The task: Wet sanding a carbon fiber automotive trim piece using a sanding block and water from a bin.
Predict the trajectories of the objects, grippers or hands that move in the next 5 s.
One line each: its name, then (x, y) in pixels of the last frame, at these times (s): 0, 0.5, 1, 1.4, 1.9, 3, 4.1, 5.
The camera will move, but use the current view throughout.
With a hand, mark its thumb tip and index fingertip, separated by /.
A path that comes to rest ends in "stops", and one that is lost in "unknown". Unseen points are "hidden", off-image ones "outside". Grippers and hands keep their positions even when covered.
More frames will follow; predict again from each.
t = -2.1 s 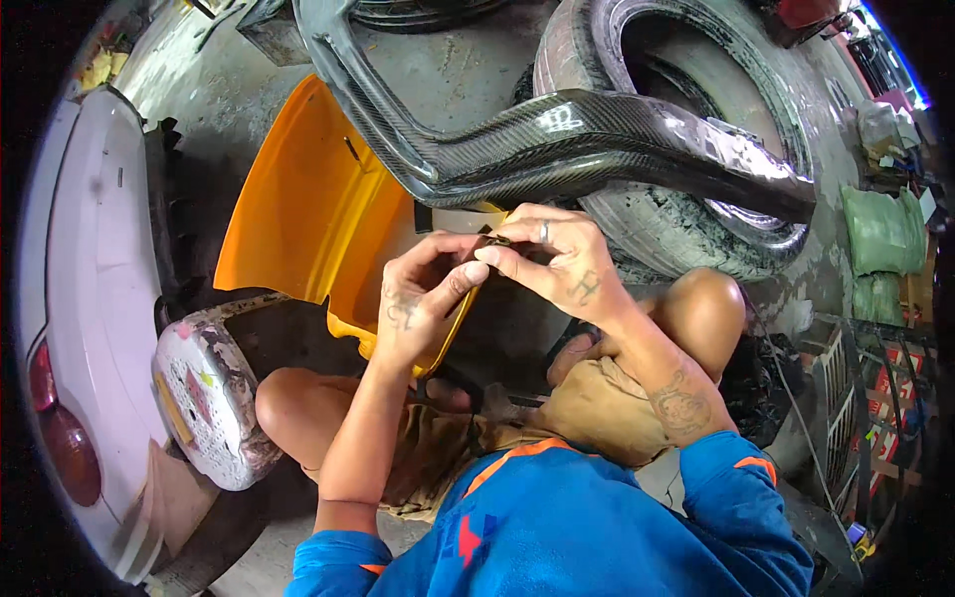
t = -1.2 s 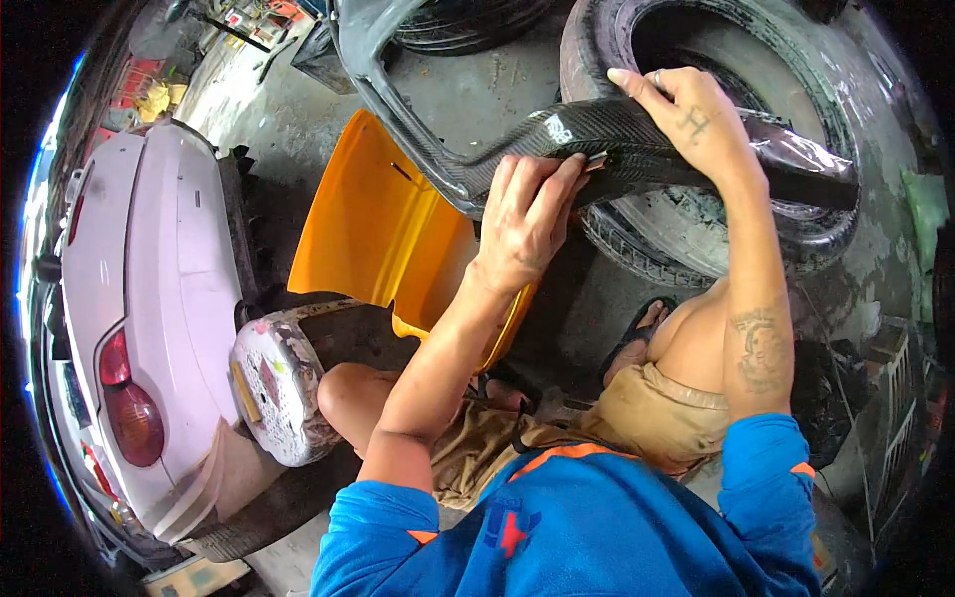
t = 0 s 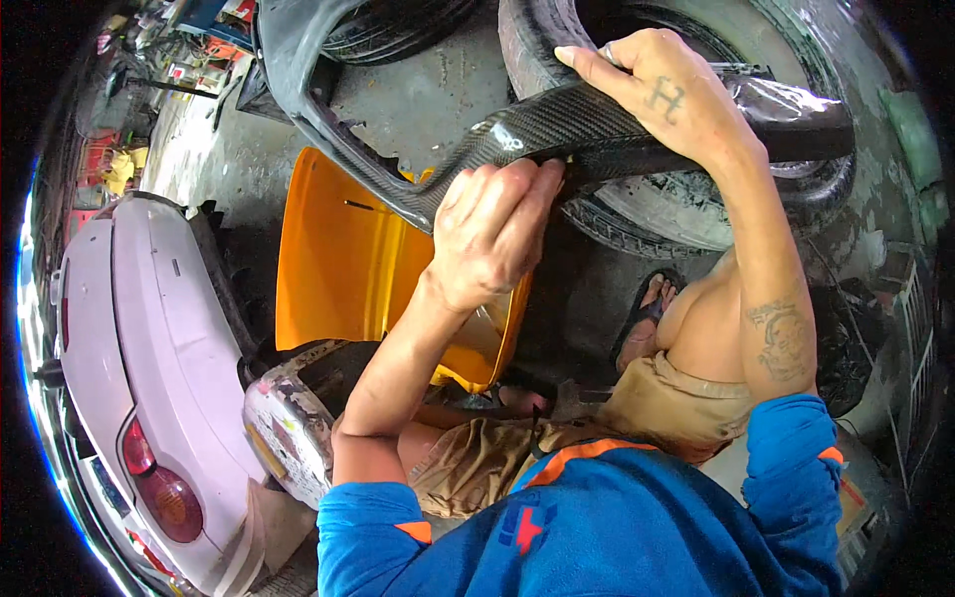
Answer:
carbon fiber trim piece: (519, 137) (528, 127) (516, 123) (530, 132) (534, 126) (520, 131) (520, 133) (521, 117)
black sandpaper piece: (566, 161) (572, 154) (597, 139) (566, 158) (583, 151) (577, 152) (568, 160) (617, 135)
left hand: (545, 183)/(557, 161) (551, 183)/(564, 154) (572, 188)/(588, 147) (549, 195)/(553, 160) (563, 190)/(572, 156) (555, 182)/(566, 156) (548, 188)/(561, 160) (582, 175)/(605, 146)
right hand: (565, 55)/(630, 79) (575, 50)/(610, 66) (566, 48)/(635, 80) (577, 50)/(639, 78) (588, 50)/(613, 61) (573, 49)/(631, 83) (567, 46)/(642, 88) (572, 41)/(646, 83)

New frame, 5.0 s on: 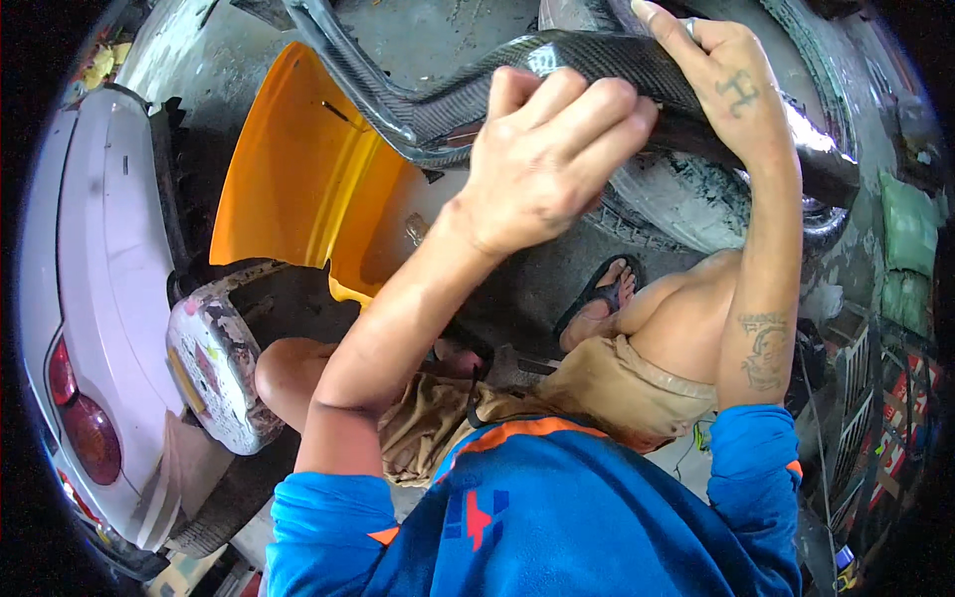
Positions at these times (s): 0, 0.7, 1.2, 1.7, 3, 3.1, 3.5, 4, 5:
carbon fiber trim piece: (549, 63) (550, 65) (554, 101) (555, 102) (554, 82) (557, 79) (557, 91) (533, 71) (546, 103)
black sandpaper piece: (658, 107) (653, 108) (452, 144) (431, 228) (580, 122) (575, 117) (556, 122) (632, 105) (433, 198)
left hand: (605, 136)/(644, 114) (603, 135)/(645, 112) (431, 157)/(431, 141) (435, 224)/(432, 224) (545, 155)/(566, 113) (541, 154)/(558, 113) (525, 152)/(540, 119) (586, 159)/(623, 103) (434, 195)/(431, 193)
right hand: (644, 6)/(697, 73) (639, 9)/(680, 61) (649, 23)/(678, 64) (641, 18)/(696, 75) (642, 13)/(688, 69) (644, 10)/(690, 66) (645, 12)/(690, 70) (640, 13)/(679, 68) (690, 1)/outside

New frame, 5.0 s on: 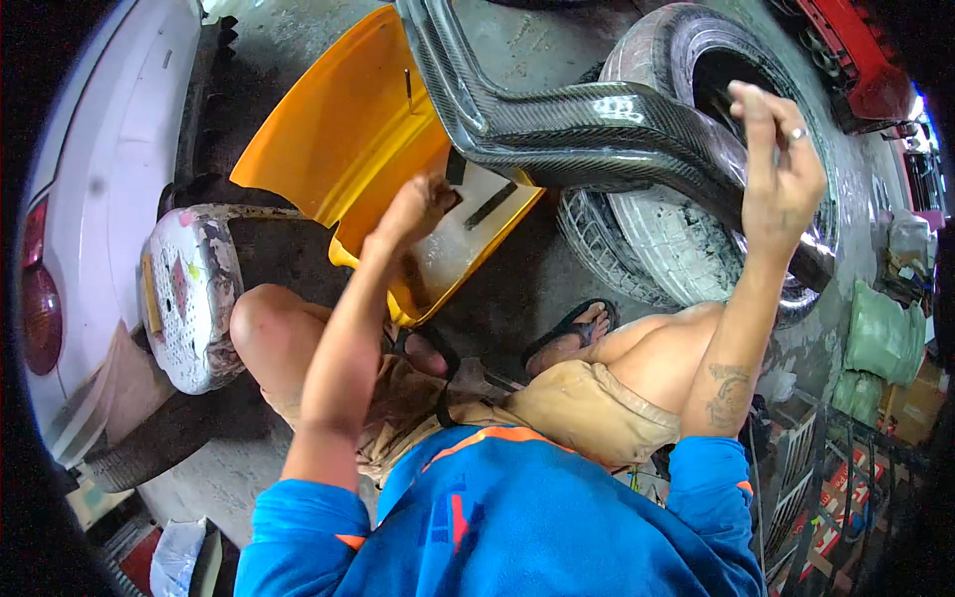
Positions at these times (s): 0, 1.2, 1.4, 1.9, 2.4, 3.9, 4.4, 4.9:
black sandpaper piece: (449, 197) (486, 182) (481, 190) (482, 205) (470, 217) (496, 199) (485, 205) (493, 196)
thin brown sanding block: hidden (463, 180) (455, 175) (437, 176) (440, 172) (458, 184) (450, 169) (463, 175)
left hand: (451, 194)/(447, 192) (480, 193)/(483, 172) (463, 178)/(466, 166) (446, 149)/(463, 144) (465, 182)/(464, 147) (469, 185)/(480, 145) (457, 169)/(466, 130) (464, 171)/(481, 138)
right hand: (743, 94)/(739, 84) (488, 191)/(491, 207) (483, 197)/(483, 208) (485, 206)/(474, 195) (471, 222)/(484, 188) (497, 190)/(513, 171) (489, 204)/(501, 154) (503, 191)/(529, 161)

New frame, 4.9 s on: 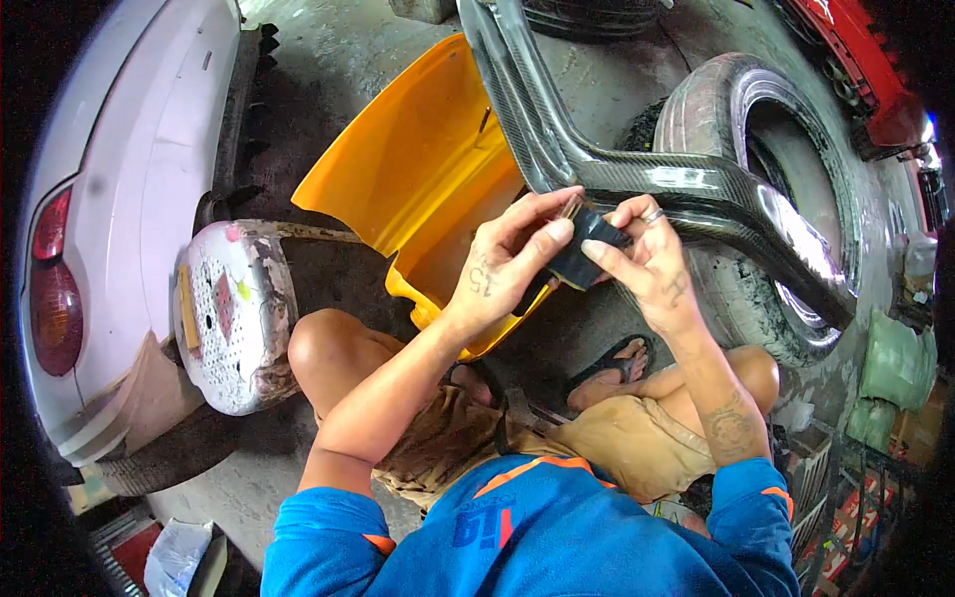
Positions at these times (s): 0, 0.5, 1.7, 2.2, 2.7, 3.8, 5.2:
black sandpaper piece: (585, 246) (579, 248) (572, 240) (635, 221) (687, 206) (700, 236) (714, 234)
thin brown sanding block: (558, 224) (533, 289) (522, 257) (595, 232) (653, 217) hidden hidden
left hand: (563, 222)/(573, 189) (564, 228)/(572, 195) (560, 244)/(572, 209) (622, 237)/(619, 205) (686, 210)/(704, 193) (675, 231)/(707, 222) (694, 222)/(722, 220)
right hand: (595, 242)/(617, 215) (588, 246)/(584, 200) (589, 262)/(579, 246) (653, 239)/(657, 225) (810, 172)/(800, 166) (760, 166)/(776, 224) (760, 165)/(772, 222)

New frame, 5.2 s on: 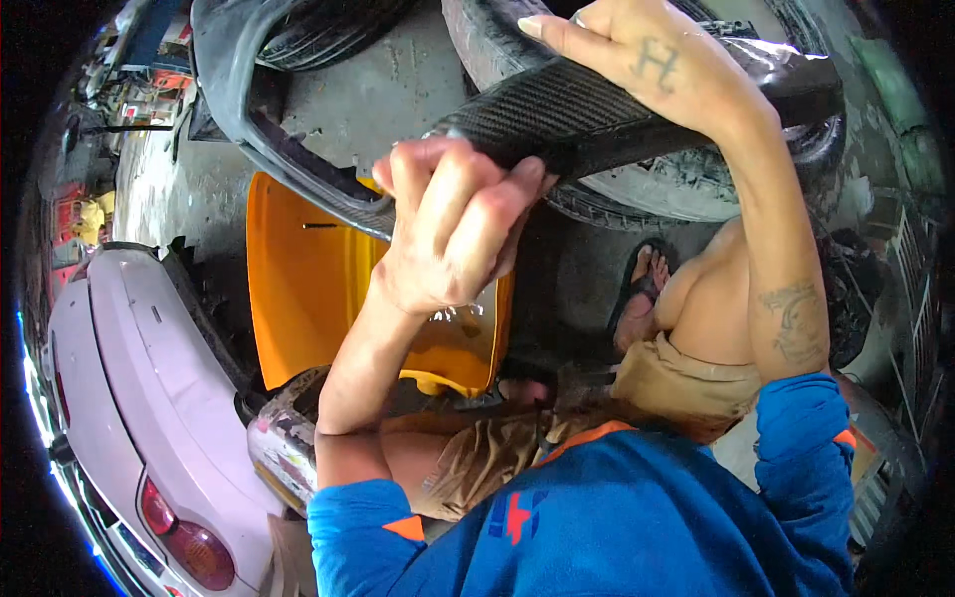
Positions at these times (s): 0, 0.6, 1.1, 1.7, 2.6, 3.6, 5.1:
carbon fiber trim piece: (500, 128) (501, 122) (529, 91) (499, 128) (567, 102) (506, 125) (470, 112)
black sandpaper piece: (549, 173) (552, 171) (582, 152) (539, 177) (583, 153) (533, 178) hidden
left hand: (521, 175)/(533, 159) (520, 186)/(528, 165) (542, 184)/(569, 145) (518, 199)/(523, 173) (538, 195)/(559, 156) (516, 211)/(515, 179) (539, 179)/(554, 156)
right hand: (539, 29)/(634, 71) (536, 17)/(623, 41) (541, 20)/(611, 47) (540, 25)/(623, 63) (536, 23)/(622, 56) (558, 34)/(582, 34) (577, 14)/(558, 4)

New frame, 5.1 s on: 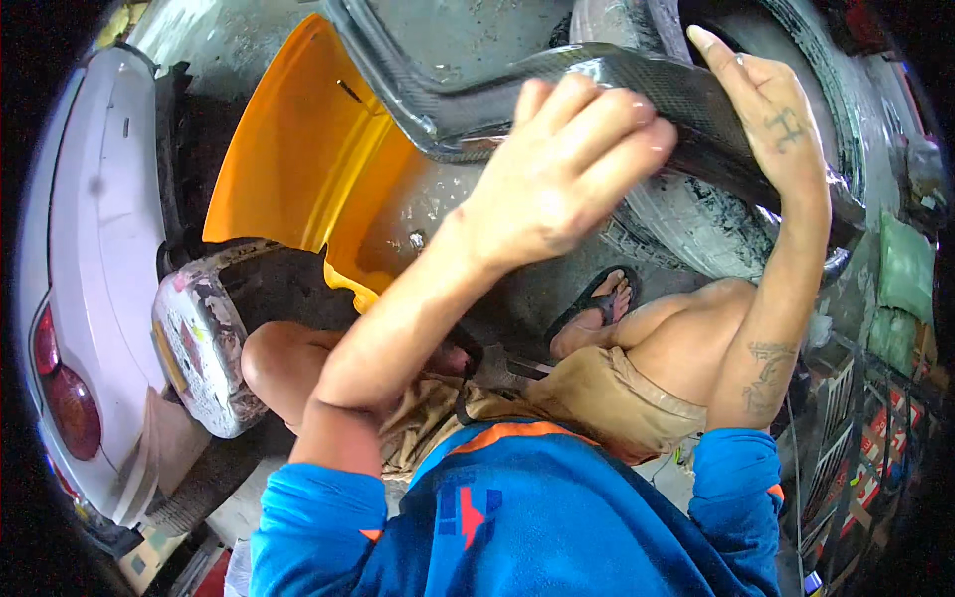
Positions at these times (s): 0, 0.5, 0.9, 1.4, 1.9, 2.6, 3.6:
carbon fiber trim piece: (575, 67) (588, 90) (578, 77) (566, 97) (575, 94) (582, 79) (582, 90)
black sandpaper piece: hidden (629, 154) (642, 147) (619, 154) (576, 142) (663, 143) (614, 146)
left hand: (616, 152)/(651, 140) (599, 139)/(626, 131) (600, 134)/(635, 126) (604, 151)/(631, 129) (558, 138)/(569, 123) (633, 159)/(658, 127) (597, 135)/(612, 123)
right hand: (710, 53)/(693, 36) (695, 42)/(740, 111) (684, 32)/(735, 111) (681, 42)/(725, 108) (685, 34)/(737, 111) (695, 35)/(741, 110) (684, 39)/(727, 108)

